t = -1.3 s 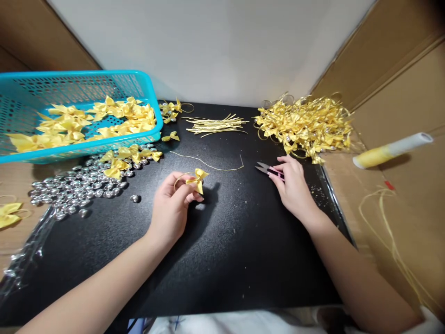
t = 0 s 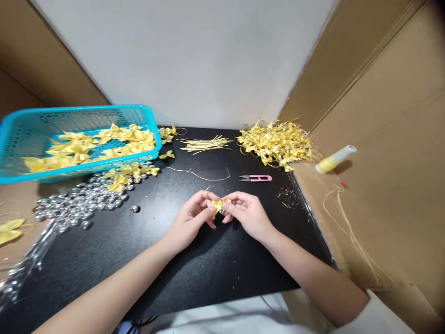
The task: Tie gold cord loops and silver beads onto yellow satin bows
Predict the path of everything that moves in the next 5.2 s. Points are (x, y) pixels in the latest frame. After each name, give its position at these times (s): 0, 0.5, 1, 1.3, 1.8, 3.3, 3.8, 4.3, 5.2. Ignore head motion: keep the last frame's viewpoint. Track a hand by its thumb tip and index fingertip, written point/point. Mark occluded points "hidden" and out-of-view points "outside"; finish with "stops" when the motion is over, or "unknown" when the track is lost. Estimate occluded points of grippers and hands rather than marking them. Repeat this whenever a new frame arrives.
yellow satin bow with cord loop: (220, 204) (217, 209) (218, 214) (219, 211) (220, 211) hidden hidden hidden hidden
length of gold cord: (200, 177) (200, 177) (200, 177) (200, 177) (200, 177) (200, 177) (200, 177) (200, 177) (178, 171)
left hand: (217, 208)/(217, 203) (213, 201)/(210, 217) (213, 206)/(211, 220) (215, 204)/(212, 225) (214, 205)/(212, 225) unknown
right hand: (221, 205)/(220, 203) (219, 212)/(216, 205) (225, 212)/(227, 224) (228, 213)/(227, 225) (227, 210)/(230, 226) unknown

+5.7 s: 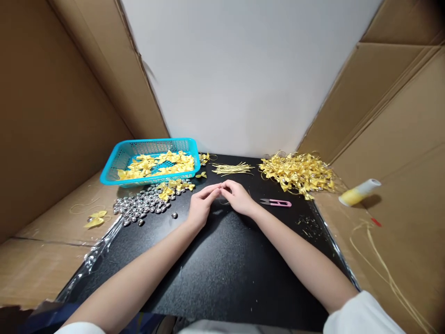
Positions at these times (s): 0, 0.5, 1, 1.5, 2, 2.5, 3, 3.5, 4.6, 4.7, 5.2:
length of gold cord: (221, 189) (235, 206) (237, 201) (235, 203) stops
left hand: (221, 189)/(223, 187) (239, 211)/(236, 216) (235, 205)/(234, 211) (236, 208)/(237, 207) (237, 209)/(234, 213) (237, 208)/(234, 211) (236, 208)/(229, 208) (236, 210)/(237, 211) (233, 207)/(230, 203) stops
right hand: (219, 190)/(219, 195) (235, 209)/(233, 207) (241, 203)/(243, 207) (239, 205)/(240, 209) (237, 208)/(236, 204) (234, 210)/(238, 212) (234, 209)/(239, 211) (235, 210)/(240, 212) (237, 209)/(238, 213) stops

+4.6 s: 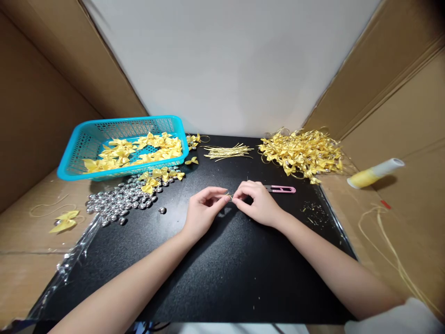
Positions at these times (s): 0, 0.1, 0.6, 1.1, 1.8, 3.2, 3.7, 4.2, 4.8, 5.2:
left hand: (230, 199)/(226, 194) (229, 200)/(227, 196) (232, 200)/(230, 195) (231, 199)/(232, 195) (227, 193)/(222, 207) (226, 192)/(217, 206) (228, 193)/(219, 207) (226, 194)/(219, 207) (235, 206)/(235, 210) (227, 192)/(230, 193)
right hand: (234, 200)/(236, 205) (234, 200)/(236, 205) (236, 199)/(238, 204) (237, 197)/(239, 202) (239, 197)/(237, 196) (244, 196)/(241, 197) (230, 204)/(229, 206) (237, 201)/(239, 204) stops

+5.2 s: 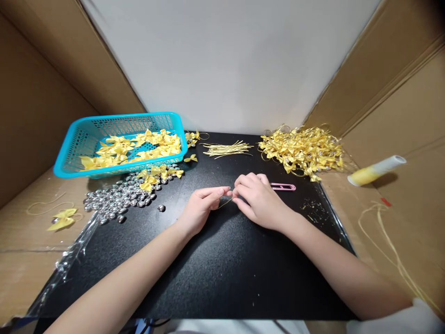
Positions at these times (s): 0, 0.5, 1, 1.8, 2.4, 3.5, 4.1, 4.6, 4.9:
length of gold cord: (228, 199) (232, 195) (231, 194) (229, 198) (230, 198) (231, 196) (228, 200) (225, 212) (226, 216)
left hand: (226, 190)/(229, 191) (232, 200)/(235, 202) (232, 200)/(232, 206) (231, 198)/(225, 199) (229, 199)/(230, 199) (232, 197)/(229, 204) (229, 206)/(225, 212) (228, 225)/(226, 226) (229, 229)/(226, 230)
right hand: (235, 198)/(236, 201) (235, 198)/(237, 202) (232, 199)/(232, 194) (230, 198)/(235, 201) (231, 199)/(235, 201) (233, 194)/(226, 192) (228, 201)/(225, 202) (224, 219)/(225, 218) (222, 224)/(227, 218)

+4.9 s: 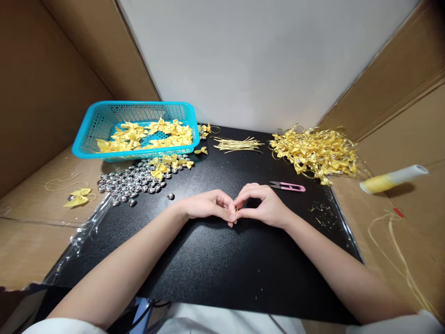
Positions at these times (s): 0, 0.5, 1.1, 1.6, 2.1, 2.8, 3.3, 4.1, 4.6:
length of gold cord: (236, 210) (235, 209) (235, 210) (236, 209) (237, 200) (241, 196) stops
left hand: (237, 223)/(234, 223) (238, 221)/(235, 222) (238, 220)/(235, 221) (238, 215)/(233, 217) (241, 197)/(235, 201) (242, 198)/(238, 202) (235, 196)/(241, 187) (242, 198)/(237, 204) (242, 198)/(239, 202)
right hand: (232, 216)/(235, 212) (233, 214)/(236, 212) (234, 214)/(237, 214) (235, 208)/(241, 210) (238, 198)/(244, 197) (242, 197)/(247, 198) (243, 196)/(249, 197) (242, 198)/(245, 203) (244, 198)/(245, 197)

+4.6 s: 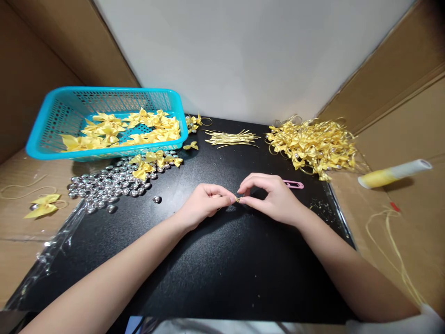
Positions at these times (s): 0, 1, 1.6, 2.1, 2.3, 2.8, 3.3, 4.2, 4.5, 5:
right hand: (239, 200)/(240, 200) (238, 207)/(233, 194) (236, 198)/(235, 202) (239, 198)/(238, 198) (241, 194)/(240, 199) (235, 204)/(232, 193) (238, 199)/(240, 196) (245, 199)/(247, 193) (243, 200)/(243, 194) (251, 195)/(251, 192)

